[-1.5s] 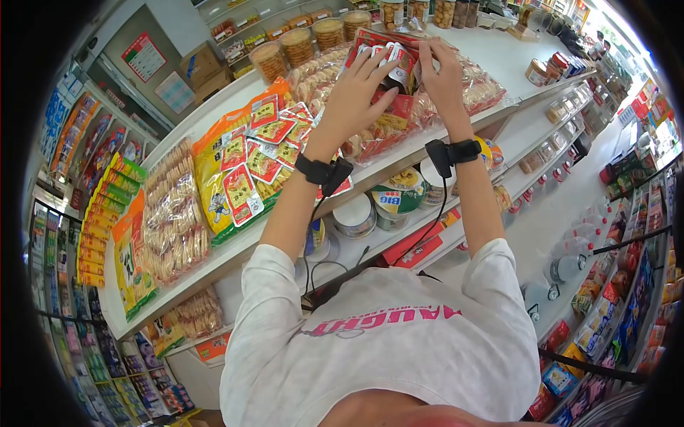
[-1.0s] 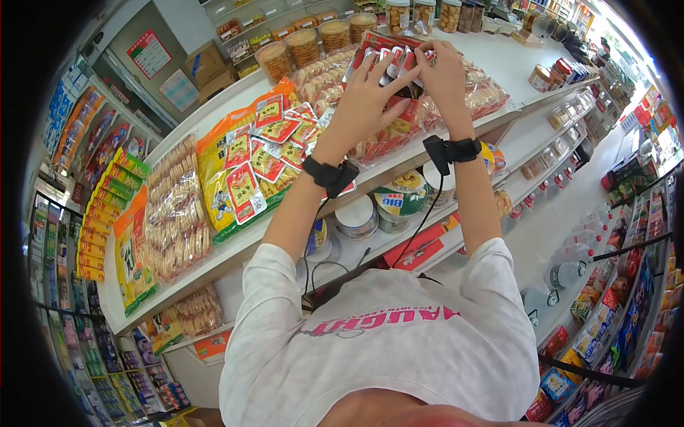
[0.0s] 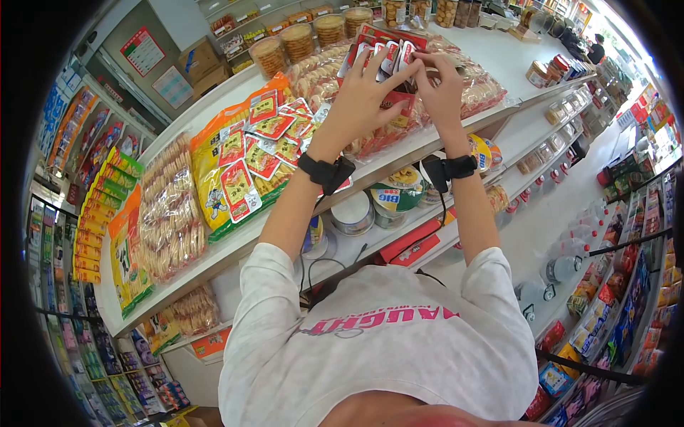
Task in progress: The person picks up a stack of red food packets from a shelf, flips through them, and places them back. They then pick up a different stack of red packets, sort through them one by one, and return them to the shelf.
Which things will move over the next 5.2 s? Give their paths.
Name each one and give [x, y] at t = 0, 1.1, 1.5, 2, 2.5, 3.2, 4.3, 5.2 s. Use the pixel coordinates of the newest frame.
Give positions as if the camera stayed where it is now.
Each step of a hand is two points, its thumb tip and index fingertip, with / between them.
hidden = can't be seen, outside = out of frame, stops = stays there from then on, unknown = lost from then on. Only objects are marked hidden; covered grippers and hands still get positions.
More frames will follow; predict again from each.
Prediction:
red cardboard display box: [393, 90] [396, 91] [397, 93] [388, 94] [387, 94] [384, 93] [380, 94] [370, 93]
row of upright red snack packets: [389, 60] [396, 62] [401, 61] [402, 62] [403, 64] [396, 63] [388, 64] [386, 63]
left hand: [402, 101]/[417, 67] [396, 103]/[412, 78] [414, 74]/[399, 35] [400, 55]/[390, 32] [400, 55]/[390, 31] [391, 55]/[387, 37] [359, 60]/[357, 46] [288, 147]/[287, 135]
right hand: [418, 60]/[418, 53] [433, 58]/[434, 54] [426, 57]/[430, 54] [427, 53]/[432, 53] [431, 53]/[436, 46] [417, 43]/[413, 38] [389, 77]/[424, 46] [351, 185]/[349, 165]

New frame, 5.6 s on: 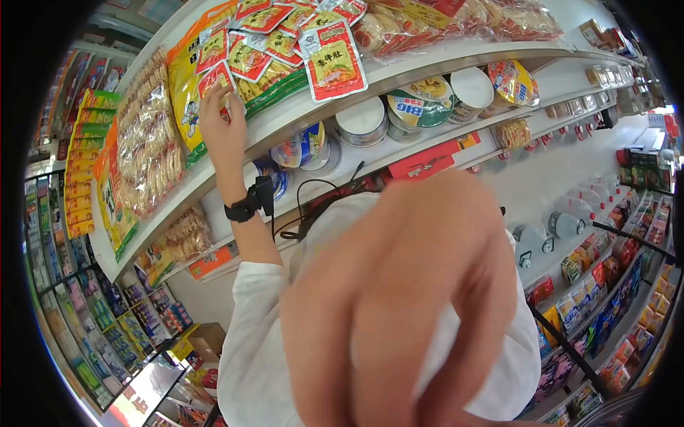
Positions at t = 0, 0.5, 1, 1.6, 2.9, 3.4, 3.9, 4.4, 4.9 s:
stack of red and yellow snack packets: [216, 85] [211, 86] [207, 94] [215, 110] [217, 97] [224, 96] [216, 99] stops
red and yellow snack packet: [332, 62] [332, 62] [332, 62] [335, 69] [258, 87] [262, 88] hidden hidden hidden
red and yellow snack packet: [329, 19] [329, 19] [329, 19] [329, 19] [329, 19] [303, 31] [255, 67] [257, 83] [258, 87]
left hand: [232, 95]/[228, 88] [241, 98]/[234, 88] [243, 99]/[204, 86] [211, 110]/[199, 102] [243, 91]/[236, 75] [248, 88]/[244, 77] [229, 85]/[233, 73] [242, 85]/[244, 72] [233, 85]/[235, 70]
right hand: [404, 419]/[374, 419] [394, 416]/[335, 424] [333, 108]/[323, 65] [353, 88]/[351, 72] [292, 74]/[302, 43] [319, 55]/[316, 45] [264, 103]/[248, 95] [260, 106]/[247, 74] [255, 123]/[242, 75]

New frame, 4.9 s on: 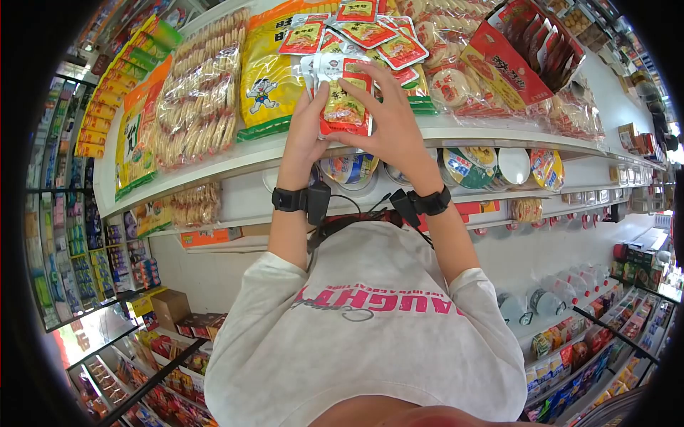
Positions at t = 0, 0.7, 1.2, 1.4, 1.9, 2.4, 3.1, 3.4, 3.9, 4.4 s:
red and yellow snack packet: hidden [382, 65] [382, 65] [396, 68] [343, 89] [343, 97] stops
red and yellow snack packet: hidden hidden hidden hidden [393, 71] [393, 71] [393, 71] [393, 71] [386, 72] [409, 70]
left hand: [325, 85]/[327, 70] [344, 98]/[340, 69] [339, 95]/[332, 69] [340, 94]/[333, 69] [311, 77]/[336, 69] [341, 91]/[328, 72] [343, 90]/[304, 55] [341, 90]/[332, 64] [343, 89]/[332, 65] [348, 97]/[335, 66]
right hand: [337, 134]/[345, 83] [344, 119]/[363, 69] [392, 89]/[398, 68] [401, 87]/[408, 62] [358, 120]/[355, 100] [354, 113]/[368, 81] [356, 115]/[366, 81] [361, 106]/[369, 78] [389, 93]/[395, 76] [414, 78]/[416, 73]

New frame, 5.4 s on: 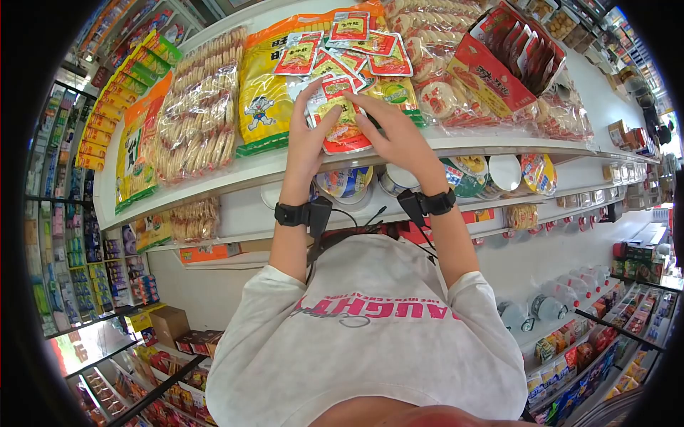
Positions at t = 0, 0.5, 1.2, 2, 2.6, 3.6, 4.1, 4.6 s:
stack of red and yellow snack packets: [339, 115] [340, 117] [342, 117] [340, 114] [334, 114] [315, 109] stops
red and yellow snack packet: [390, 59] [390, 59] [383, 89] [339, 108] [334, 113] [317, 109] stops
red and yellow snack packet: hidden hidden hidden hidden [337, 72] [337, 72] [343, 83] [347, 84]
left hand: [340, 109]/[324, 81] [344, 112]/[326, 80] [343, 112]/[325, 81] [334, 108]/[325, 88] [323, 105]/[293, 84] [307, 103]/[294, 90] stops
right hand: [356, 124]/[355, 93] [368, 100]/[378, 87] [384, 105]/[389, 79] [359, 122]/[370, 89] [347, 160]/[358, 98] [361, 109]/[377, 77] [352, 129]/[356, 91] [357, 125]/[359, 92]

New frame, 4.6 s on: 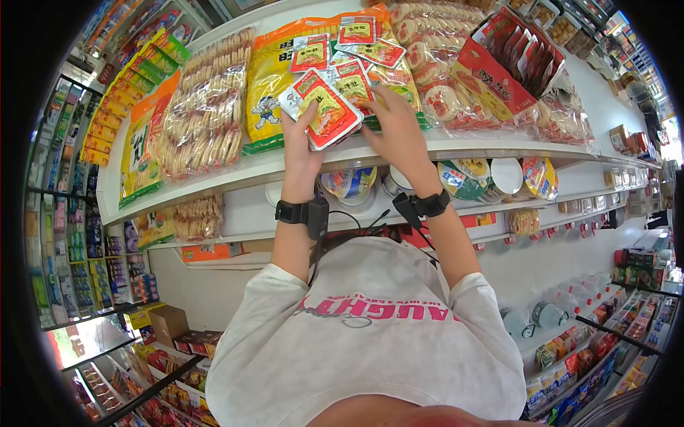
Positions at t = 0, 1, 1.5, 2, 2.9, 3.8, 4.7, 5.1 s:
stack of red and yellow snack packets: [323, 110] [326, 107] [329, 107] [342, 106] [391, 90] [390, 102] [403, 134] [399, 131]
red and yellow snack packet: [354, 85] [335, 106] [339, 105] [351, 104] hidden [396, 114] [399, 141] [397, 136]
left hand: [313, 103]/[303, 89] [324, 108]/[306, 85] [328, 98]/[307, 79] [333, 114]/[302, 79] [405, 114]/[379, 58] [388, 101]/[382, 77] [403, 129]/[380, 81] [405, 138]/[382, 80]
right hand: [362, 126]/[365, 94] [358, 134]/[353, 120] [353, 143]/[353, 126] [355, 122]/[376, 88] [385, 117]/[427, 58] [406, 133]/[418, 107] [410, 172]/[424, 148] [401, 158]/[406, 127]

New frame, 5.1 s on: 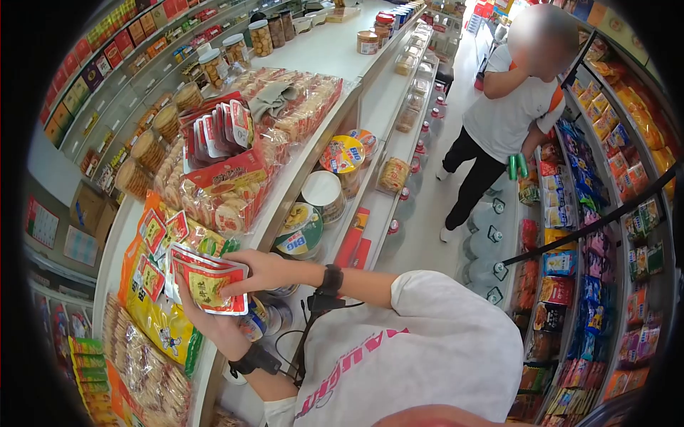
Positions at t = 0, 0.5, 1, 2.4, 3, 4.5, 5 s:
stack of red and yellow snack packets: [212, 283] [208, 288] [208, 292] [204, 299] [194, 301] [217, 319] [214, 331]
red and yellow snack packet: [214, 287] [211, 292] [211, 298] [205, 303] [198, 302] [228, 322] hidden
left hand: [214, 286]/[177, 267] [207, 286]/[178, 271] [201, 289]/[179, 272] [174, 297]/[174, 278] [167, 300]/[161, 288] [205, 322]/[193, 311] [221, 338]/[194, 327]
right hand: [226, 298]/[215, 273] [225, 304]/[216, 286] [225, 310]/[209, 288] [218, 306]/[213, 284] [221, 308]/[211, 270] [227, 329]/[217, 293] [247, 353]/[222, 318]

